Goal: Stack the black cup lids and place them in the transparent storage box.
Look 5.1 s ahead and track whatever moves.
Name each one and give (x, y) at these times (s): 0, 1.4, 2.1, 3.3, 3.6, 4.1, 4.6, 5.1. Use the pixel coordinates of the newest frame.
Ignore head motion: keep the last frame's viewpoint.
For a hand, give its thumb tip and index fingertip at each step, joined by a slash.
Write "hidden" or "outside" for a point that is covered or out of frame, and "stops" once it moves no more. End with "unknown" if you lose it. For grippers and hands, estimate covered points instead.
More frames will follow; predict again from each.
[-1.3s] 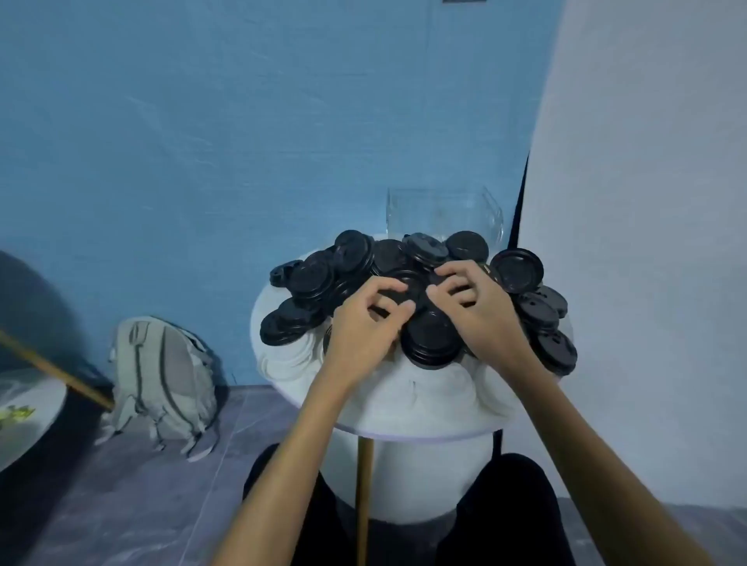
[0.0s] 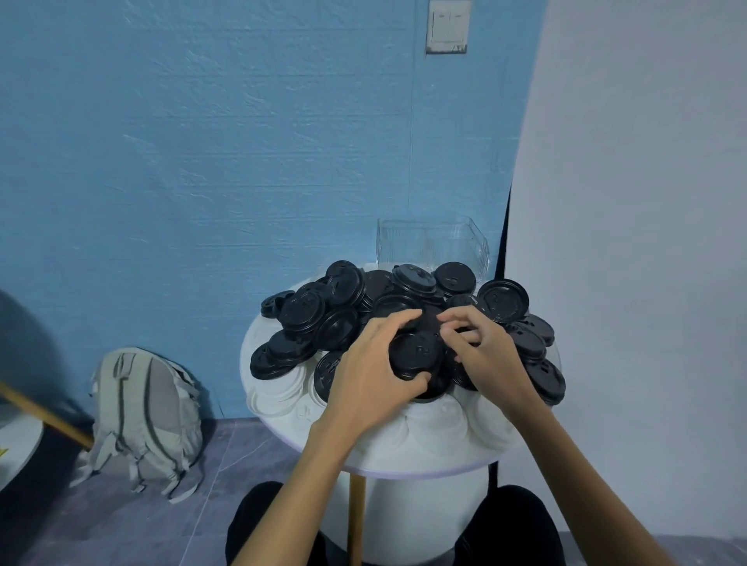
stack of black cup lids: (416, 355) (362, 332) (367, 337) (360, 335) (359, 338) (364, 340) (374, 349) (386, 343)
black cup lid: (427, 321) (393, 322) (377, 305) hidden hidden hidden hidden hidden
black cup lid: (432, 383) (432, 383) (432, 383) (432, 383) (416, 378) (418, 303) (373, 333) hidden
left hand: (426, 377)/(420, 313) (378, 355)/(359, 290) (388, 350)/(347, 280) (395, 358)/(359, 303) (391, 362)/(356, 305) (404, 363)/(364, 302) (416, 377)/(374, 304) (418, 364)/(390, 306)
right hand: (446, 329)/(439, 320) (370, 350)/(380, 288) (379, 317)/(383, 275) (412, 429)/(400, 349) (400, 403)/(397, 369) (396, 302)/(413, 279) (354, 333)/(363, 304) (362, 342)/(396, 271)

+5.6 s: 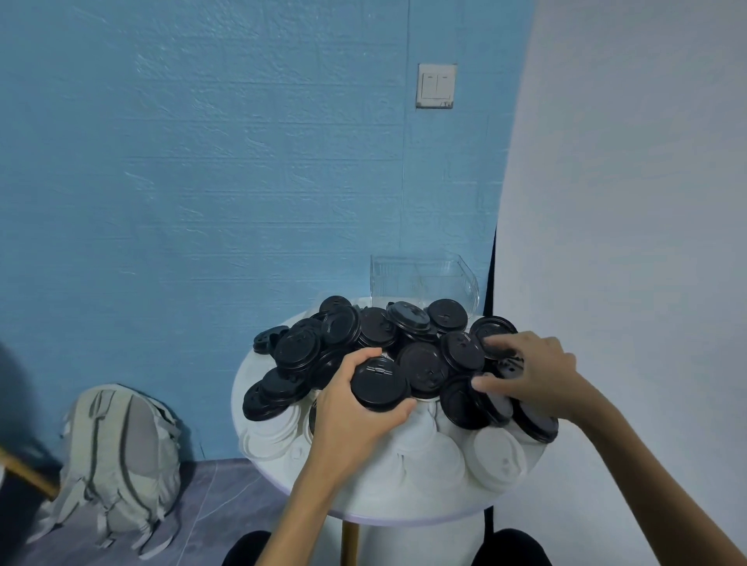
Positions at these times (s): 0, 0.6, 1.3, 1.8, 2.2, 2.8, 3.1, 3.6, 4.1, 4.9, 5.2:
stack of black cup lids: (379, 384) (386, 387) (389, 385) (390, 375) (379, 347) (375, 339) (377, 338) (375, 337) (394, 347) (411, 363) (413, 363)
black cup lid: (495, 403) (487, 392) (396, 375) hidden hidden hidden hidden hidden hidden hidden hidden
black cup lid: (409, 315) (409, 315) (409, 315) (409, 315) (409, 315) (403, 310) (405, 305) (384, 326) (392, 337) hidden hidden
left hand: (411, 408)/(381, 355) (420, 412)/(389, 357) (430, 415)/(371, 328) (428, 400)/(397, 356) (413, 366)/(384, 328) (406, 351)/(379, 320) (409, 352)/(381, 319) (419, 356)/(368, 291) (431, 371)/(393, 320) (436, 391)/(412, 342) (441, 390)/(417, 342)
right hand: (470, 382)/(480, 346) (478, 426)/(486, 379) (378, 414)/(382, 356) (385, 377)/(400, 328) (400, 298)/(409, 292) (387, 317)/(402, 288) (392, 322)/(404, 289) (378, 355)/(377, 310) (391, 338)/(399, 318) (446, 371)/(454, 351) (442, 432)/(457, 357)

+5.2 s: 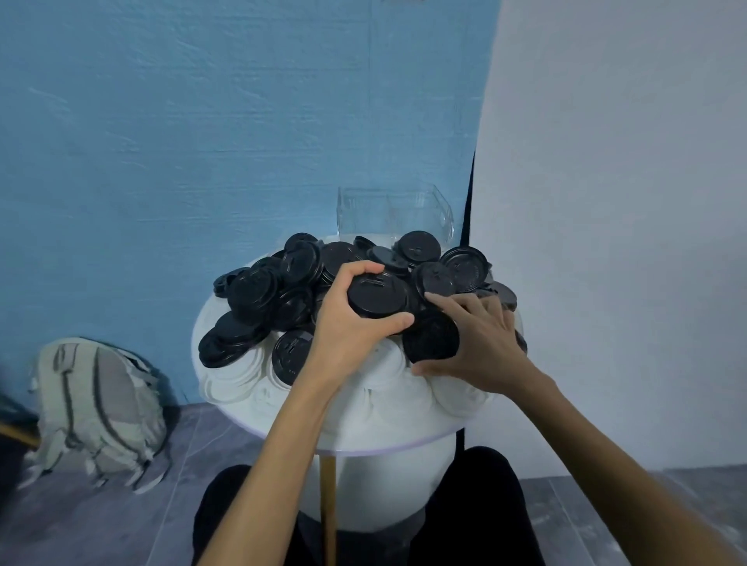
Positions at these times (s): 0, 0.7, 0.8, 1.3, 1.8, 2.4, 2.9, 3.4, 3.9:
stack of black cup lids: (378, 296) (377, 301) (381, 303) (369, 302) (380, 305) (380, 304) (381, 303) (361, 301) (377, 300)
black cup lid: (431, 337) (440, 294) (434, 272) (370, 293) hidden hidden hidden hidden hidden
black cup lid: (434, 280) (434, 280) (434, 280) (434, 280) (445, 288) (445, 280) (385, 292) hidden hidden
left hand: (408, 323)/(382, 274) (409, 327)/(380, 274) (414, 331)/(383, 270) (400, 330)/(375, 274) (411, 324)/(382, 283) (411, 319)/(382, 276) (415, 334)/(373, 258) (397, 320)/(365, 270) (411, 319)/(381, 268)
right hand: (411, 365)/(427, 289) (443, 288)/(450, 267) (441, 267)/(447, 245) (389, 313)/(377, 300) (425, 310)/(441, 261) (426, 297)/(441, 257) (370, 304)/(361, 270) (503, 248)/(506, 242) (446, 296)/(477, 255)

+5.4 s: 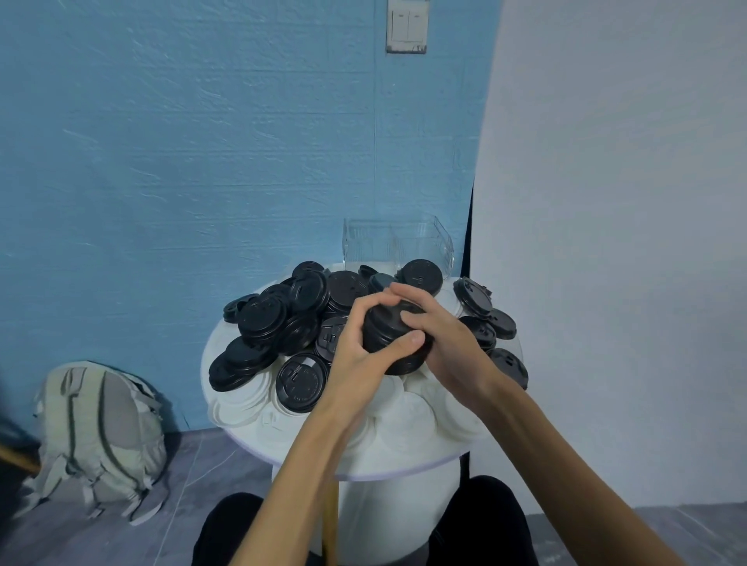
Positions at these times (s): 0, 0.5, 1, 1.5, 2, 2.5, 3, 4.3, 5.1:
black cup lid: (509, 368) (505, 370) (513, 349) (413, 315) (407, 330) hidden hidden hidden hidden
black cup lid: (473, 295) (473, 295) (473, 295) (473, 295) (473, 295) (474, 292) (473, 287) (410, 310) hidden
left hand: (422, 340)/(402, 305) (427, 335)/(403, 296) (432, 339)/(405, 299) (437, 357)/(395, 292) (431, 356)/(411, 304) (437, 344)/(411, 295) (435, 343)/(408, 292) (435, 341)/(399, 292) (437, 341)/(398, 288)
right hand: (401, 317)/(386, 292) (486, 361)/(507, 336) (491, 359)/(517, 326) (400, 340)/(405, 298) (404, 346)/(398, 314) (459, 291)/(480, 275) (453, 297)/(477, 275) (468, 278)/(467, 267) (480, 312)/(501, 311)

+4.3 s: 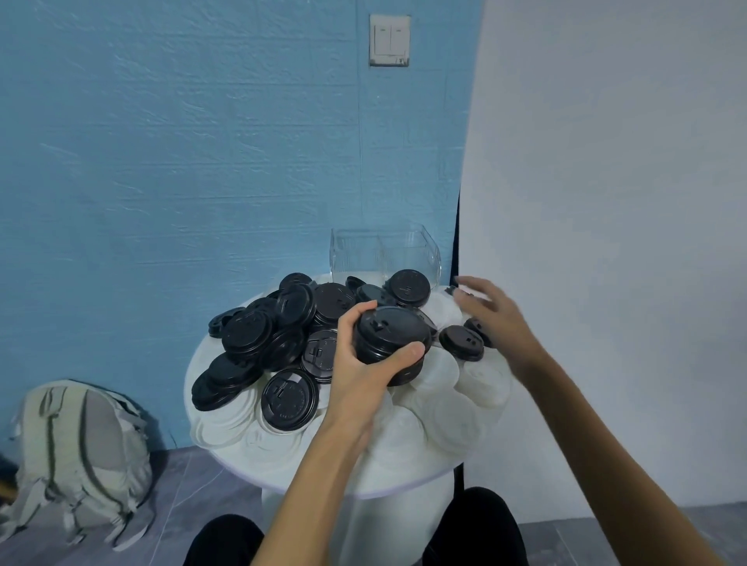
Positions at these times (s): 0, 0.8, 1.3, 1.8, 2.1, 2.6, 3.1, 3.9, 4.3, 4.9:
stack of black cup lids: (391, 341) (389, 337) (392, 338) (379, 341) (380, 344) (386, 344) (384, 342) (368, 354) (367, 340) (361, 335)
black cup lid: (479, 331) (481, 329) (454, 288) (383, 323) hidden hidden hidden hidden hidden hidden
black cup lid: (461, 343) (461, 343) (461, 343) (461, 343) (460, 342) (459, 341) (467, 304) (368, 337) hidden hidden
black cup lid: (407, 288) (407, 288) (407, 288) (407, 288) (407, 288) (407, 288) (407, 288) (407, 288) (404, 286) (400, 267)
left hand: (421, 355)/(383, 305) (422, 355)/(383, 302) (428, 358)/(384, 304) (414, 359)/(369, 299) (419, 358)/(377, 309) (419, 360)/(382, 311) (418, 358)/(379, 309) (408, 359)/(367, 319) (401, 351)/(364, 312) (393, 348)/(357, 308)
right hand: (454, 289)/(452, 278) (468, 322)/(489, 320) (451, 283)/(459, 273) (376, 342)/(376, 311) (411, 308)/(407, 288) (443, 347)/(459, 321) (457, 311)/(471, 285) (372, 342)/(366, 327) (390, 272)/(407, 263) (381, 260)/(405, 242)

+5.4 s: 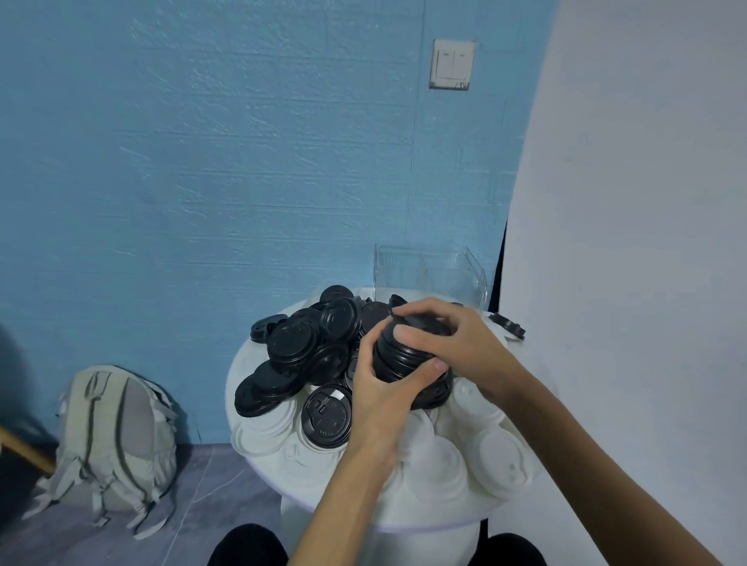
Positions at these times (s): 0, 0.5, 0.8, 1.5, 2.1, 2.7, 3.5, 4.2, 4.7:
stack of black cup lids: (411, 356) (411, 335) (381, 291) (380, 60) (401, 110) (402, 202) (402, 249) (402, 257) (401, 267)
left hand: (446, 366)/(402, 318) (441, 345)/(398, 288) (423, 313)/(381, 253) (389, 42)/(370, 53) (400, 93)/(403, 100) (401, 192)/(402, 197) (397, 238)/(386, 243) (396, 253)/(391, 250) (394, 266)/(393, 265)
right hand: (394, 330)/(392, 314) (406, 314)/(396, 298) (398, 268)/(374, 258) (395, 34)/(378, 55) (404, 98)/(403, 104) (408, 190)/(404, 200) (408, 237)/(410, 246) (406, 255)/(408, 257) (400, 264)/(406, 271)

